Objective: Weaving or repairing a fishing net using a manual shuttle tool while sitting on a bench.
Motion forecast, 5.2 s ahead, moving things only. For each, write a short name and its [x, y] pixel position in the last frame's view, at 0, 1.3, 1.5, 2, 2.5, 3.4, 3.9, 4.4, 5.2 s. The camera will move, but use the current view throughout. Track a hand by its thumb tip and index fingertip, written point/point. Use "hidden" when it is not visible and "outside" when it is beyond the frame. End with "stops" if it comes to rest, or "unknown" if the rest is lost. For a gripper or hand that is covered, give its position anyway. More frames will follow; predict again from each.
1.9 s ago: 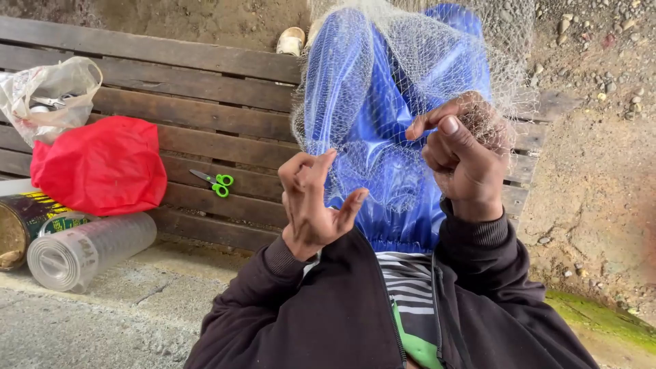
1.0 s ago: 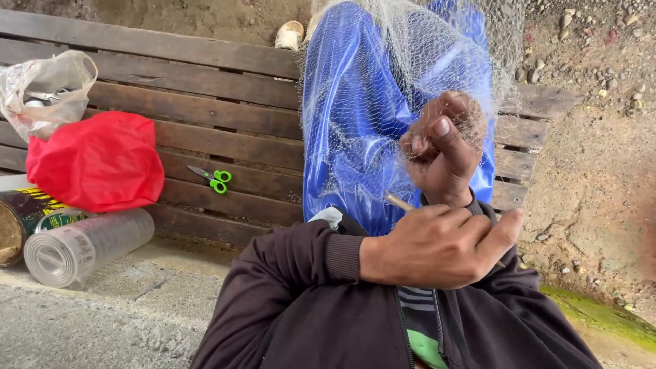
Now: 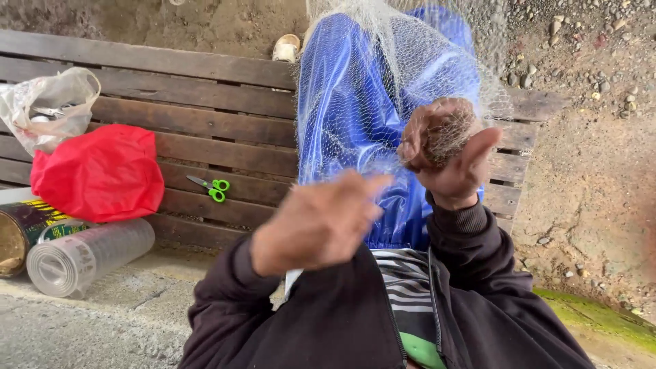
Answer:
white mesh fishing net: [410, 80] [428, 80] [429, 85] [431, 83] [420, 71] [415, 70] [378, 66] [373, 70] [403, 61]
thin wooden netting shuttle: hidden [331, 117] [338, 121] [324, 131] [350, 100] [382, 92] [429, 173] [381, 278] [409, 229]
left hand: [379, 210]/[396, 174] [330, 132]/[353, 99] [324, 134]/[347, 114] [330, 137]/[320, 140] [355, 89]/[388, 94] [405, 104]/[410, 98] [466, 272]/[459, 263] [395, 261]/[413, 244] [446, 258]/[458, 252]
right hand: [499, 134]/[425, 110] [570, 95]/[522, 128] [581, 75]/[542, 131] [567, 65]/[534, 112] [488, 125]/[448, 156] [474, 143]/[418, 152] [446, 90]/[418, 120] [419, 93]/[429, 134] [473, 73]/[459, 66]

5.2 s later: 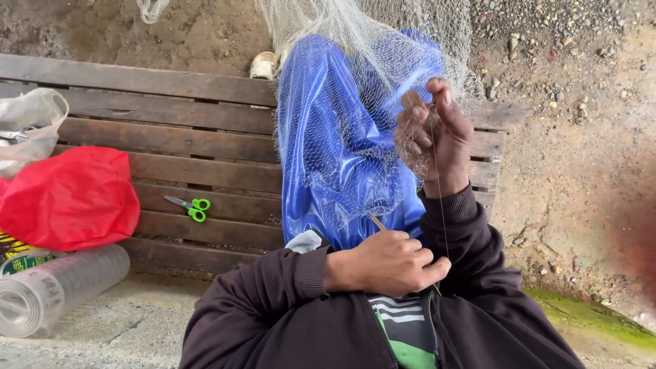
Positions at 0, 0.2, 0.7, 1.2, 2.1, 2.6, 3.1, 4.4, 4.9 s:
white mesh fishing net: [379, 82] [384, 81] [409, 71] [379, 72] [373, 81] [374, 89] [377, 98] [405, 87] [405, 84]
thin wooden netting shuttle: [395, 241] [395, 243] [395, 247] [374, 241] [330, 229] [403, 231] [409, 235] [318, 236] [285, 73]
left hand: [432, 267]/[442, 260] [430, 266]/[442, 260] [432, 272]/[444, 270] [424, 230]/[404, 171] [375, 263]/[405, 245] [445, 260]/[462, 254] [450, 264]/[465, 259] [343, 252]/[362, 245] [329, 111]/[292, 68]
right hand: [444, 92]/[431, 86] [452, 86]/[441, 80] [504, 84]/[493, 85] [458, 110]/[436, 111] [449, 99]/[436, 110] [444, 121]/[426, 128] [451, 135]/[443, 138] [497, 90]/[486, 102] [456, 119]/[446, 128]

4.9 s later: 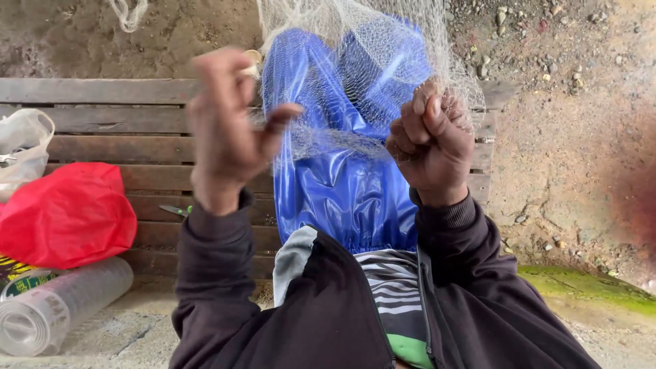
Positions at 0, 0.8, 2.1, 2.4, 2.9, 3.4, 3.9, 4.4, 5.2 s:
white mesh fishing net: [374, 72] [374, 41] [359, 69] [364, 62] [371, 66] [359, 72] [355, 81] [355, 84] [353, 88]
thin wooden netting shuttle: [246, 72] [289, 80] [373, 234] [323, 134] [325, 138] [319, 183] [336, 214] [343, 227] [354, 229]
left hand: [295, 107]/[255, 65] [395, 70]/[388, 85] [442, 306]/[450, 312] [380, 128]/[388, 138] [390, 163]/[405, 164] [356, 214]/[382, 182] [348, 219]/[360, 189] [391, 243]/[417, 233] [402, 248]/[417, 240]
right hand: [430, 103]/[421, 114] [424, 103]/[425, 124] [421, 97]/[413, 110] [421, 104]/[420, 121] [416, 125]/[411, 136] [408, 100]/[412, 110] [415, 90]/[410, 99] [415, 95]/[410, 104] [413, 105]/[405, 113]

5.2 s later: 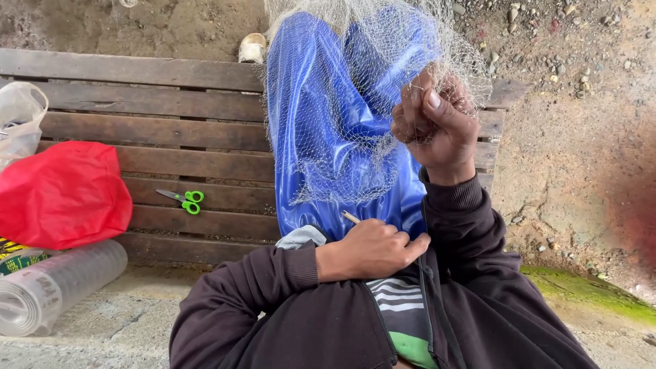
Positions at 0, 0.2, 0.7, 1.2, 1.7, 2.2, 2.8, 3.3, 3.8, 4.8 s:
white mesh fishing net: [369, 77] [368, 78] [368, 78] [385, 69] [405, 53] [405, 41] [407, 42] [409, 40] [407, 39] [378, 62]
thin wooden netting shuttle: [359, 222] [360, 222] [383, 224] [266, 183] [237, 80] [343, 77] [339, 79] [335, 74] [332, 73] [437, 199]
left hand: [407, 244]/[423, 237] [408, 244]/[424, 236] [435, 255]/[446, 250] [267, 208]/[296, 198] [376, 161]/[383, 61] [401, 67]/[401, 82] [399, 65]/[400, 82] [409, 68]/[405, 78] [409, 66]/[402, 75] [472, 308]/[476, 286]
right hand: [432, 98]/[422, 106] [427, 104]/[418, 110] [425, 133]/[419, 124] [473, 101]/[461, 114] [450, 107]/[437, 121] [449, 104]/[436, 125] [452, 107]/[434, 125] [451, 108]/[439, 130] [451, 106]/[440, 130] [433, 93]/[422, 110]

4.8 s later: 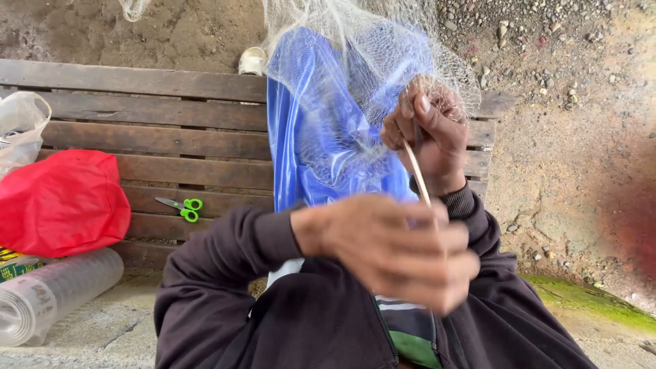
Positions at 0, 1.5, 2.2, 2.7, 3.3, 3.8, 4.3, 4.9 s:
white mesh fishing net: [369, 72] [372, 73] [366, 83] [367, 87] [364, 85] [373, 75] [377, 75] [384, 55]
thin wooden netting shuttle: [424, 197] hidden [363, 223] [371, 225] [386, 221] [299, 219] [298, 126] [359, 95]
left hand: [458, 299]/[462, 279] [323, 286]/[332, 283] [409, 250]/[426, 240] [413, 253]/[426, 245] [438, 257]/[449, 252] [351, 244]/[359, 242] [299, 119]/[343, 110] [390, 100]/[394, 93]
right hand: [421, 100]/[411, 117] [429, 79]/[421, 99] [436, 91]/[425, 107] [427, 112]/[419, 125] [406, 119]/[410, 106] [454, 80]/[442, 80] [438, 99]/[424, 110] [437, 106]/[425, 117]

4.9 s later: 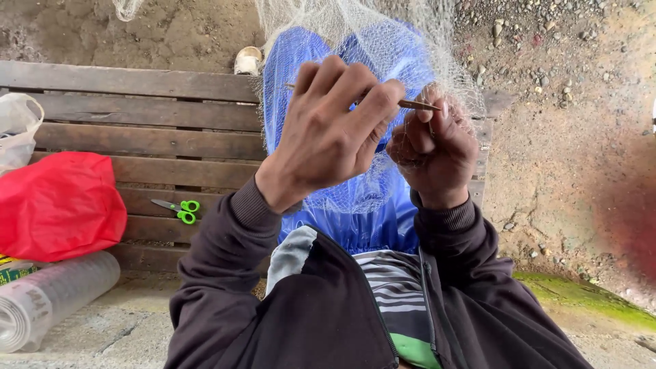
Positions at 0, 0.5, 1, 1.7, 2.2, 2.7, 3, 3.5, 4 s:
white mesh fishing net: [384, 56] [360, 71] [380, 51] [419, 49] [374, 75] [374, 83] [377, 82] [378, 83] [366, 88]
thin wooden netting shuttle: [361, 97] [420, 217] [351, 88] [380, 76] [339, 125] [285, 59] [312, 134] [332, 186] [397, 229]
left hand: [392, 103]/[396, 95] [444, 220]/[450, 250] [411, 106]/[407, 113] [396, 70]/[405, 79] [323, 125]/[288, 153] outside/[291, 38] [330, 69]/[355, 4] [315, 172]/[322, 180] [375, 220]/[408, 214]
right hand: [438, 107]/[425, 118] [410, 87]/[402, 100] [426, 87]/[404, 90] [414, 87]/[406, 95] [432, 70]/[425, 80] [438, 75]/[430, 82] [442, 73]/[434, 80] [436, 87]/[437, 103] [414, 123]/[407, 130]

